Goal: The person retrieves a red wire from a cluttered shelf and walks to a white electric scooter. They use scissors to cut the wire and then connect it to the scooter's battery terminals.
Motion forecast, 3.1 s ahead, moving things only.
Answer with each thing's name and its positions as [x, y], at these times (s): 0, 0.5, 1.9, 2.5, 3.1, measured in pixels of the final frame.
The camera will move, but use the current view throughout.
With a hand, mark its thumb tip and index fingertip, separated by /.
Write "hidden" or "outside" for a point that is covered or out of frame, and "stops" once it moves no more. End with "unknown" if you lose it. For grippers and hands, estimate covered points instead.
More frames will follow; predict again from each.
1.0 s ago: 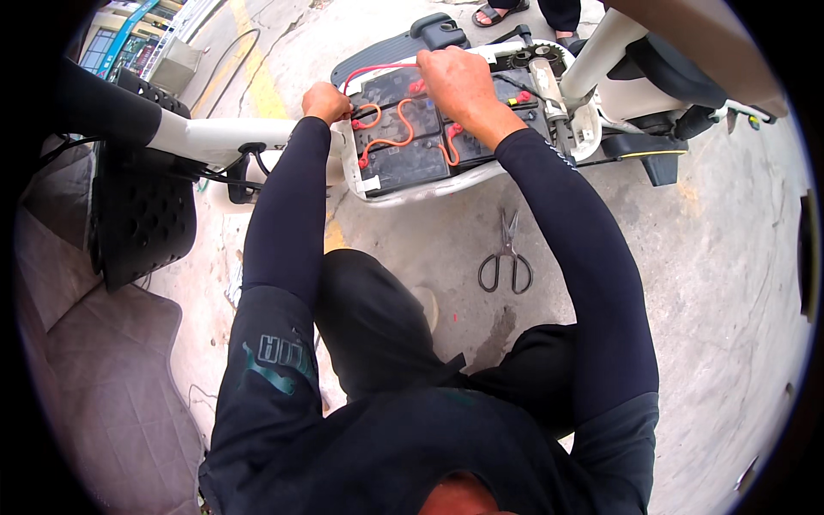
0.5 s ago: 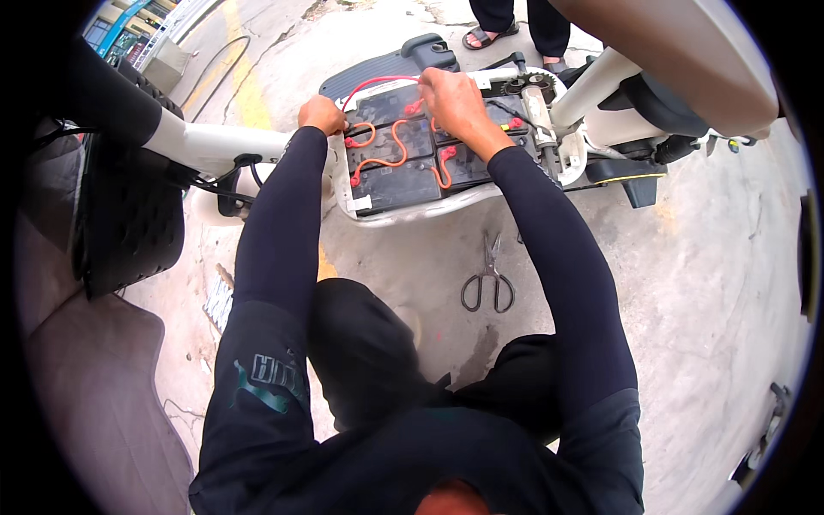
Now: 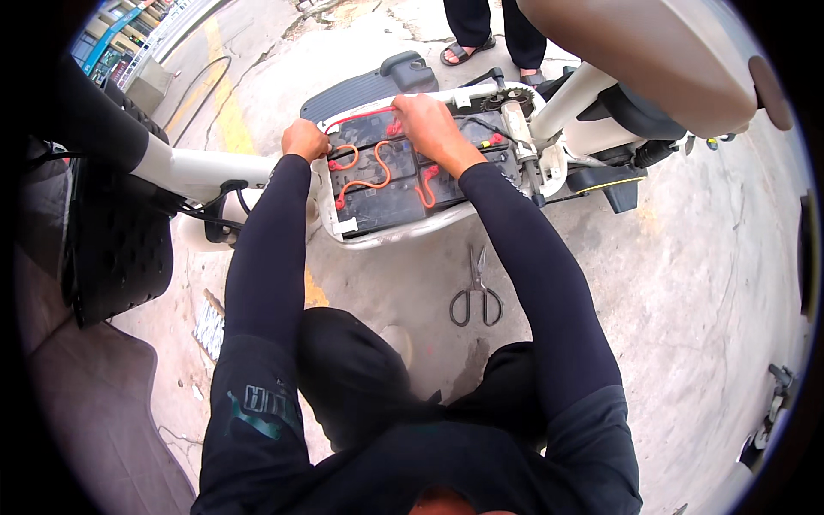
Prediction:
red wire: [358, 116] [361, 117] [449, 92] [458, 94] [459, 96]
left hand: [323, 148]/[316, 145] [324, 147]/[316, 148] [416, 147]/[413, 146] stops
right hand: [397, 111]/[402, 110] [405, 102]/[405, 101] [491, 112]/[500, 110] [503, 112]/[509, 110] [497, 114]/[497, 118]

